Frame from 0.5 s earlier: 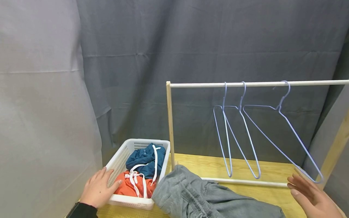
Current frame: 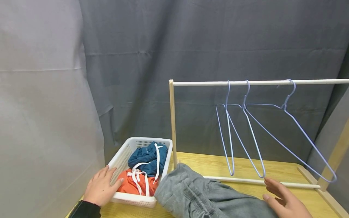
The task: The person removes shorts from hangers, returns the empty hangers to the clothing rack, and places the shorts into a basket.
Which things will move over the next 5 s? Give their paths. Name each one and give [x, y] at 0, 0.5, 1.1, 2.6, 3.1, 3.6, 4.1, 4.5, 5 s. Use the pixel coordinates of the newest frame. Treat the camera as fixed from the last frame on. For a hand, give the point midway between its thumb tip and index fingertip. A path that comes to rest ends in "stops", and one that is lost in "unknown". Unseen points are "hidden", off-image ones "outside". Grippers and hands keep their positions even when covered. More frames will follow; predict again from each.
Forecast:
gray shorts: [210, 197] [210, 197] [210, 197] [194, 200] [193, 201] [191, 203] [187, 200] [179, 190] [163, 174]
right hand: [266, 185] [231, 181] [211, 184] [202, 192] [202, 195] [202, 196] [200, 189] [195, 170] [187, 151]

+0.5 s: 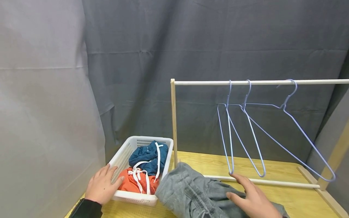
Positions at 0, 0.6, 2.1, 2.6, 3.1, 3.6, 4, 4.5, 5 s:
gray shorts: [209, 196] [209, 196] [196, 198] [194, 199] [193, 201] [190, 199] [182, 188] [167, 172] [157, 159]
right hand: [231, 180] [211, 183] [202, 191] [202, 194] [203, 195] [201, 188] [196, 169] [188, 150] [179, 136]

